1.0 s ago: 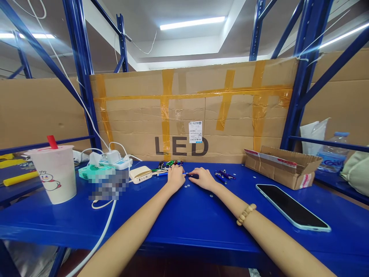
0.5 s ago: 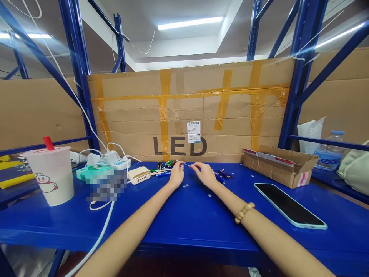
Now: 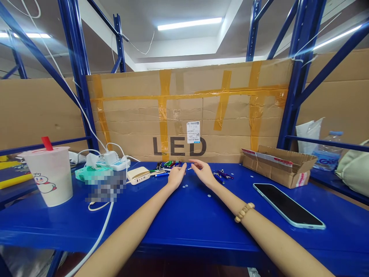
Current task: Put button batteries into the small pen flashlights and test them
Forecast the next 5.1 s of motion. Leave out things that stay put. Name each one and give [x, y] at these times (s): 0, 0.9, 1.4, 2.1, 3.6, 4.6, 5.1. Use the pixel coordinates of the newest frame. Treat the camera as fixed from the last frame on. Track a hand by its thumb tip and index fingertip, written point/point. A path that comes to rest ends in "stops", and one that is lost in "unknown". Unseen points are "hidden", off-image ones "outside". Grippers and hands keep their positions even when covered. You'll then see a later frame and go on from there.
blue pen flashlight: [181, 165] [180, 167] [181, 169] hidden hidden hidden [188, 169]
left hand: [186, 163]/[185, 175] [182, 163]/[180, 172] [180, 160]/[182, 172] [184, 162]/[186, 175] [183, 161]/[181, 175] [184, 161]/[181, 174] [188, 172]/[190, 173]
right hand: [192, 165]/[188, 161] [185, 170]/[182, 169] [185, 169]/[182, 171] [185, 165]/[187, 166] [185, 173]/[184, 178] [185, 171]/[184, 177] [192, 162]/[189, 169]

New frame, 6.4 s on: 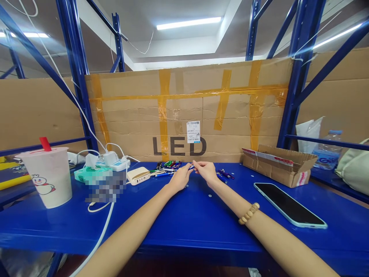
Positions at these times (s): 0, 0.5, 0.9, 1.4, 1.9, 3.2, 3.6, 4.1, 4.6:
blue pen flashlight: [191, 168] [189, 174] [192, 178] [197, 182] [199, 179] hidden hidden hidden hidden
dark blue flashlight barrel: hidden hidden hidden hidden hidden hidden [206, 170] [199, 168] [192, 169]
left hand: [193, 169]/[195, 169] [190, 175]/[193, 173] [191, 176]/[194, 177] [198, 183]/[199, 180] [199, 182]/[204, 179] [175, 171]/[166, 168] [168, 172]/[168, 169] [182, 168]/[182, 168] [185, 164]/[187, 168]
right hand: [192, 160]/[191, 165] [202, 163]/[202, 167] [199, 168]/[200, 170] [209, 173]/[206, 173] unknown

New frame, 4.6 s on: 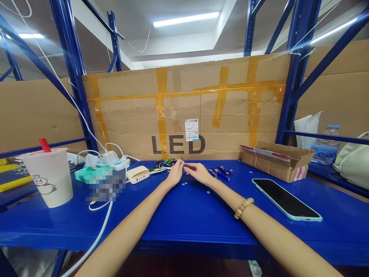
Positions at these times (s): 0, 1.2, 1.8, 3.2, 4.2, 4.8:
right hand: [185, 169]/[181, 166] [189, 165]/[186, 163] [186, 167]/[182, 165] [188, 169]/[189, 170] [203, 165]/[203, 168] [201, 160]/[199, 163]

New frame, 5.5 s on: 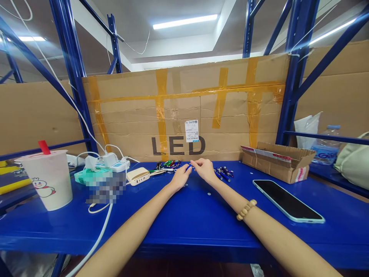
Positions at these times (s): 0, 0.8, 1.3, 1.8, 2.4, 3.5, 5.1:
blue pen flashlight: [189, 167] [190, 165] [188, 168] [190, 174] [194, 177] [208, 186] [206, 176]
left hand: [192, 167]/[191, 173] [192, 163]/[190, 169] [189, 166]/[188, 171] [195, 176]/[194, 175] [196, 180]/[200, 178] [206, 188]/[208, 184] [189, 172]/[191, 173]
right hand: [191, 160]/[191, 167] [190, 159]/[188, 162] [192, 158]/[190, 160] [195, 169]/[197, 171] [198, 168]/[199, 171] [200, 165]/[201, 167] [213, 182]/[211, 179]

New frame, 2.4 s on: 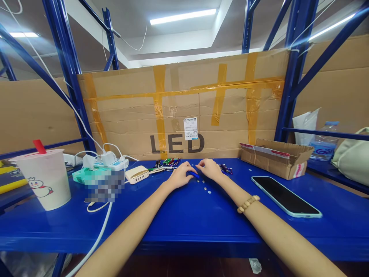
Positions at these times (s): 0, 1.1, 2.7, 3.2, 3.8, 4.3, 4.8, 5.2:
blue pen flashlight: [193, 175] [207, 183] [205, 173] hidden hidden hidden hidden hidden
black pen flashlight: hidden hidden hidden hidden hidden hidden [180, 171] [185, 162]
dark blue flashlight barrel: hidden hidden hidden hidden [201, 170] [201, 167] [197, 168] [192, 166]
left hand: [195, 177]/[199, 175] [205, 185]/[207, 181] [188, 170]/[190, 171] [176, 171]/[171, 165] [173, 173]/[173, 166] [157, 169]/[157, 168] [178, 171]/[180, 170] [186, 164]/[189, 158]
right hand: [197, 166]/[198, 168] [199, 163]/[200, 165] [212, 180]/[210, 176] [206, 165]/[206, 163] [203, 172]/[202, 172] [203, 171]/[203, 170] [197, 171]/[195, 169] [188, 169]/[186, 167]

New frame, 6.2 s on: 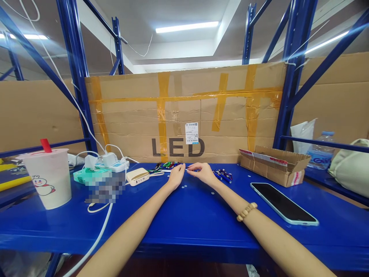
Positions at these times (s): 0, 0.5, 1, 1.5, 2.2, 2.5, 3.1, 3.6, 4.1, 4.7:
right hand: [187, 172]/[187, 171] [190, 173]/[190, 178] [187, 170]/[189, 176] [185, 170]/[185, 172] [188, 166]/[190, 166] [185, 173]/[188, 172] [187, 175]/[185, 176] [187, 172]/[184, 175] [187, 170]/[184, 173] [184, 178]/[184, 183]

